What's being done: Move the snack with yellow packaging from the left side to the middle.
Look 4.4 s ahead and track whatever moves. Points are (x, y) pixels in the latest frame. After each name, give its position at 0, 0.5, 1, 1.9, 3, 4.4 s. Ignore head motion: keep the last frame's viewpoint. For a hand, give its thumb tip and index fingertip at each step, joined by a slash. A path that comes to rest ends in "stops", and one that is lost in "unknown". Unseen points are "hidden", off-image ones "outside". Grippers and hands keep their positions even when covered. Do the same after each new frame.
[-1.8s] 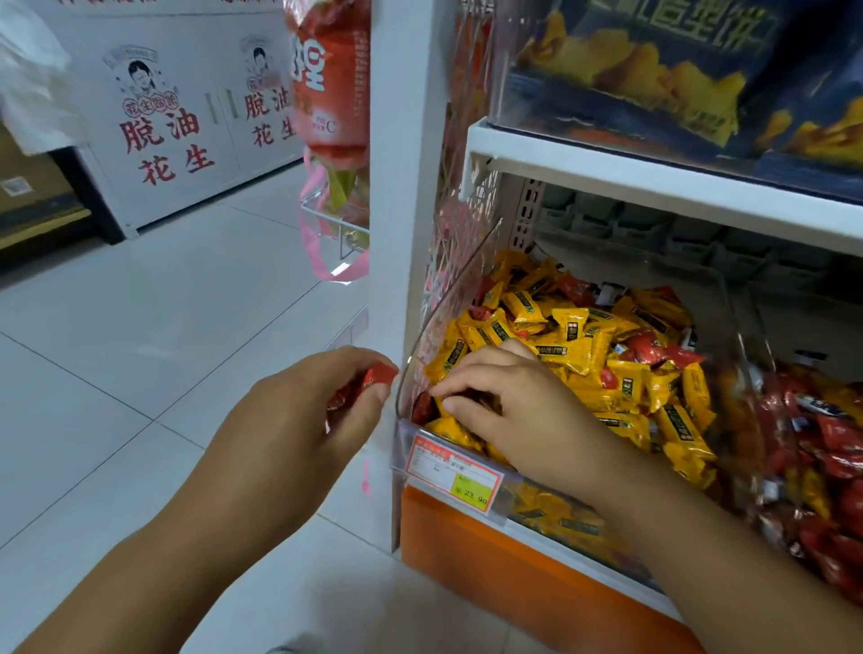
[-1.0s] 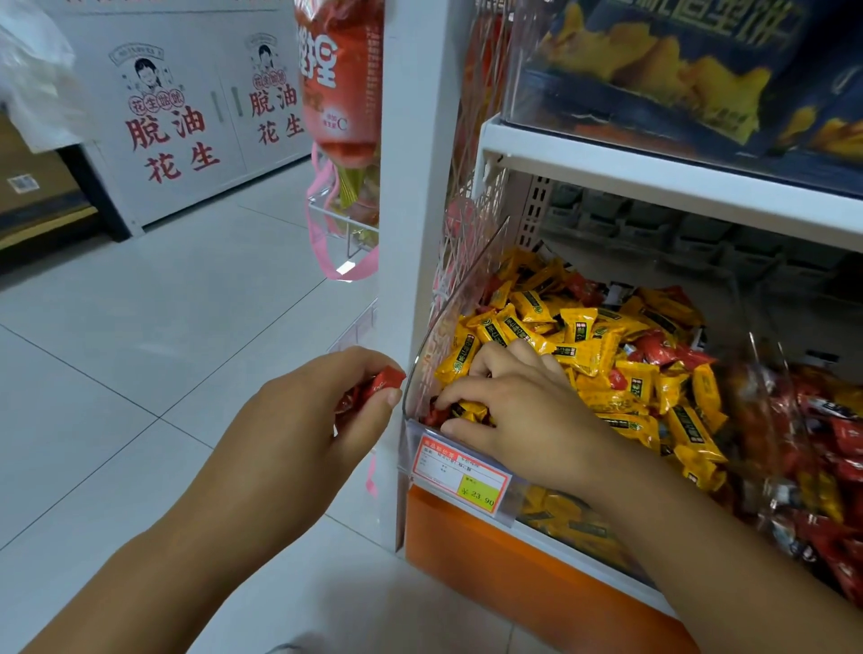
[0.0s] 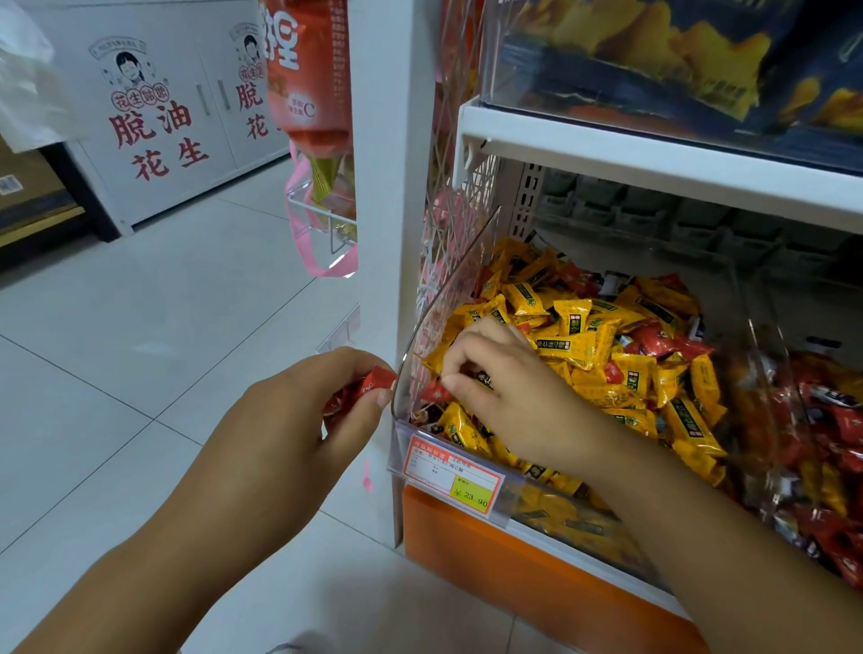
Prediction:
bunch of red wrapped candies: (361, 388) (365, 390) (381, 386) hidden hidden hidden
red wrapped candy: (436, 392) (476, 422) (491, 406) hidden hidden hidden
left hand: (393, 396)/(405, 392) (393, 406)/(412, 393) (415, 395)/(427, 389) outside (417, 459)/(444, 410) (453, 399)/(482, 349)
right hand: (442, 376)/(445, 384) (435, 430)/(406, 420) (444, 413)/(439, 421) outside (469, 366)/(456, 334) (495, 337)/(496, 330)

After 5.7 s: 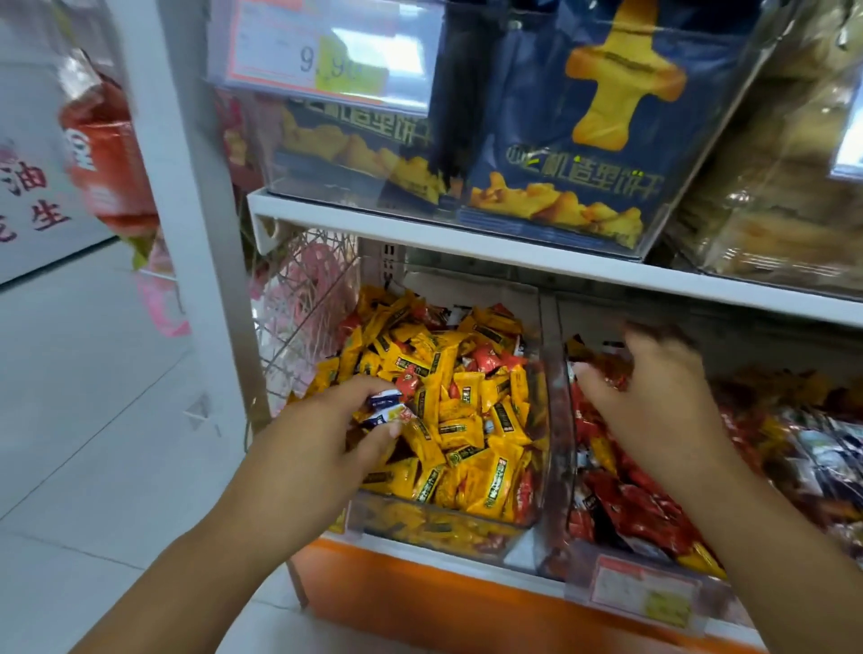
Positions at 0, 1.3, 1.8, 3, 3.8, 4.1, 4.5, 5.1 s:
dark purple and white candy: (383, 409) (235, 424) (329, 426) (350, 385) (372, 393) (410, 407) (403, 410) (379, 407)
red wrapped candy: hidden (317, 389) (601, 347) hidden hidden hidden hidden hidden
red wrapped candy: (485, 359) (485, 359) (485, 359) (481, 357) (511, 314) hidden hidden hidden
left hand: (405, 420)/(413, 392) (265, 424)/(269, 393) (352, 434)/(363, 406) (370, 396)/(380, 372) (391, 401)/(400, 379) (431, 421)/(437, 398) (421, 422)/(431, 402) (398, 414)/(407, 392)
right hand: (577, 362)/(597, 328) (302, 392)/(314, 373) (574, 356)/(576, 345) (493, 368)/(450, 347) (500, 322)/(490, 305) (586, 362)/(580, 331) (495, 373)/(485, 357) (457, 376)/(439, 366)

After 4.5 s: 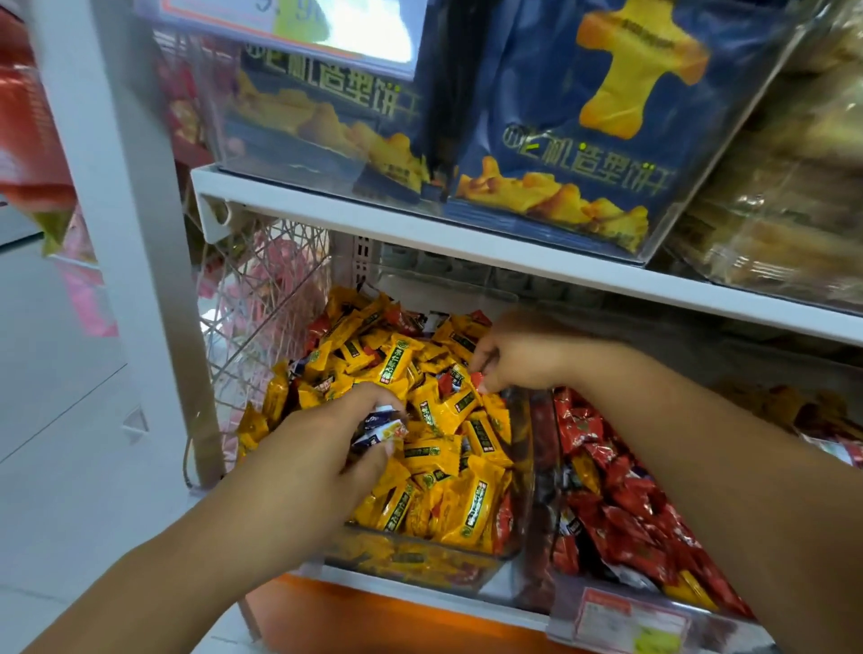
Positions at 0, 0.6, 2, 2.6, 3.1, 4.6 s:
dark purple and white candy: (379, 427) (352, 425) (310, 416) (282, 412) (290, 418) (224, 421)
left hand: (398, 441)/(410, 419) (373, 432)/(384, 408) (329, 422)/(340, 391) (306, 416)/(317, 383) (313, 421)/(325, 391) (252, 422)/(255, 409)
right hand: (477, 387)/(467, 369) (437, 389)/(418, 378) (367, 348)/(362, 331) (397, 294)/(398, 297) (390, 308)/(390, 302) (292, 345)/(293, 333)

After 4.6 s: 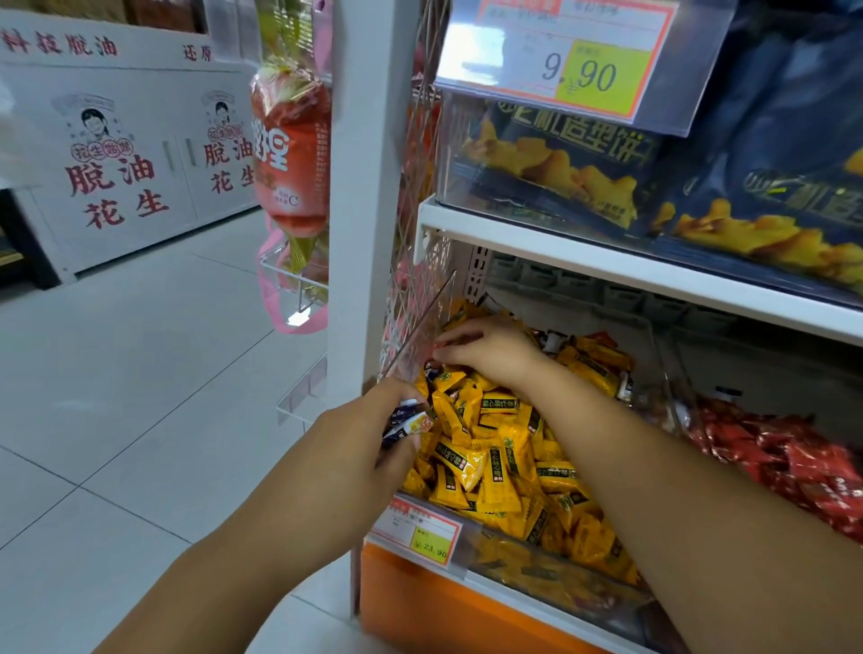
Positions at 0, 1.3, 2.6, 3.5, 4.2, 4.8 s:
dark purple and white candy: (406, 421) (422, 445) (408, 440) (391, 432) (481, 469) (440, 451)
red wrapped candy: hidden hidden (515, 410) (452, 363) (823, 408) hidden
left hand: (426, 425)/(435, 414) (438, 450)/(456, 446) (430, 441)/(441, 429) (412, 431)/(421, 408) (500, 481)/(514, 466) (457, 460)/(474, 448)
right hand: (430, 352)/(429, 340) (475, 369)/(458, 351) (524, 407)/(508, 384) (434, 382)/(437, 362) (786, 414)/(787, 388) (518, 436)/(493, 399)

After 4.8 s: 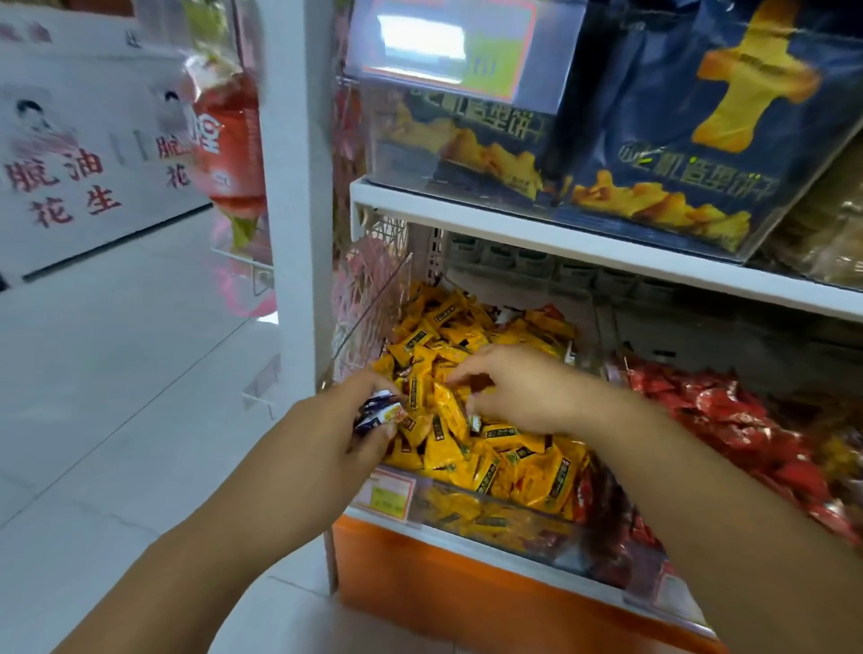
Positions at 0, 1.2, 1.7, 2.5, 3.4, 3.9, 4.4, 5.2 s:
dark purple and white candy: (379, 411) (331, 417) (324, 416) (334, 400) outside hidden hidden hidden
dark purple and white candy: (473, 411) hidden (408, 335) (400, 325) outside hidden hidden hidden
left hand: (396, 418)/(409, 405) (352, 415)/(363, 397) (347, 413)/(353, 397) (359, 403)/(365, 390) outside (858, 441)/outside (452, 435)/(469, 389) (399, 419)/(416, 374)
right hand: (459, 399)/(438, 369) (396, 367)/(393, 351) (412, 315)/(394, 318) (373, 329)/(383, 314) outside outside (570, 406)/(545, 376) (402, 355)/(391, 348)

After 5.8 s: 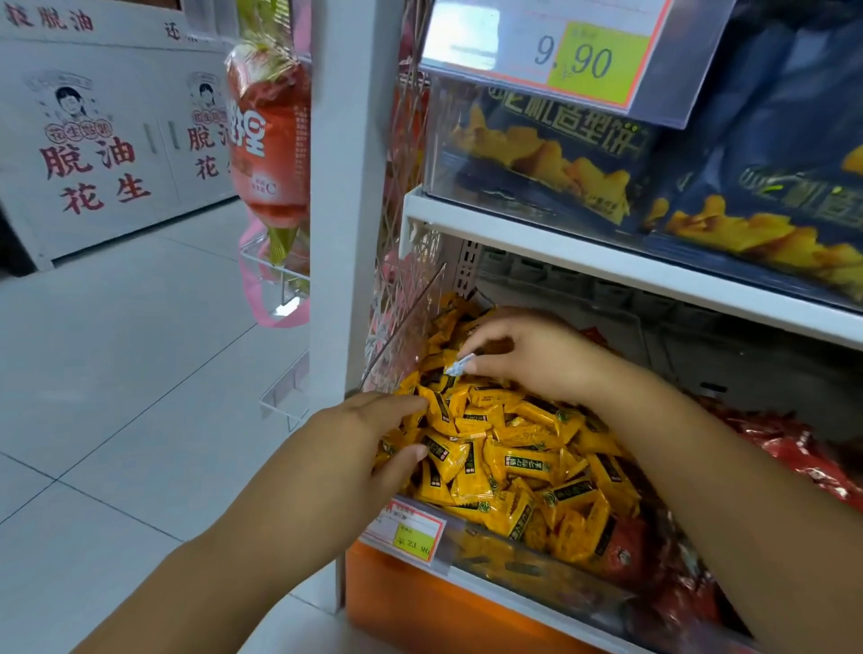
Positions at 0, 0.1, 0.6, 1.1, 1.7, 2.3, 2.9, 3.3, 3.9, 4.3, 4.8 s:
dark purple and white candy: (460, 365) (476, 382) (442, 416) (453, 398) (468, 400) (459, 396) (503, 395) (469, 406) hidden hidden hidden
dark purple and white candy: hidden hidden (548, 334) (549, 351) (482, 412) (462, 417) (496, 419) hidden hidden hidden hidden
dark purple and white candy: hidden hidden (575, 401) (575, 401) (575, 401) (563, 397) (531, 411) (489, 408) (458, 410) hidden hidden
dark purple and white candy: hidden hidden (616, 409) (616, 409) (616, 409) (616, 409) (616, 409) (616, 409) (604, 406) (529, 415) (453, 403)
left hand: (432, 441)/(446, 383) (451, 436)/(453, 365) (465, 419)/(452, 416) (473, 403)/(465, 398) (507, 417)/(486, 408) (481, 423)/(474, 413) (568, 458)/(533, 401) (517, 415)/(489, 421) (516, 417)/(487, 424) (559, 447)/(557, 400) (465, 408)/(462, 406)
right hand: (460, 366)/(453, 356) (477, 392)/(472, 376) (544, 338)/(531, 318) (544, 349)/(528, 334) (578, 383)/(566, 376) (567, 407)/(562, 388) (546, 403)/(549, 369) (602, 382)/(591, 383) (601, 397)/(595, 395) (550, 411)/(546, 385) (535, 341)/(522, 323)

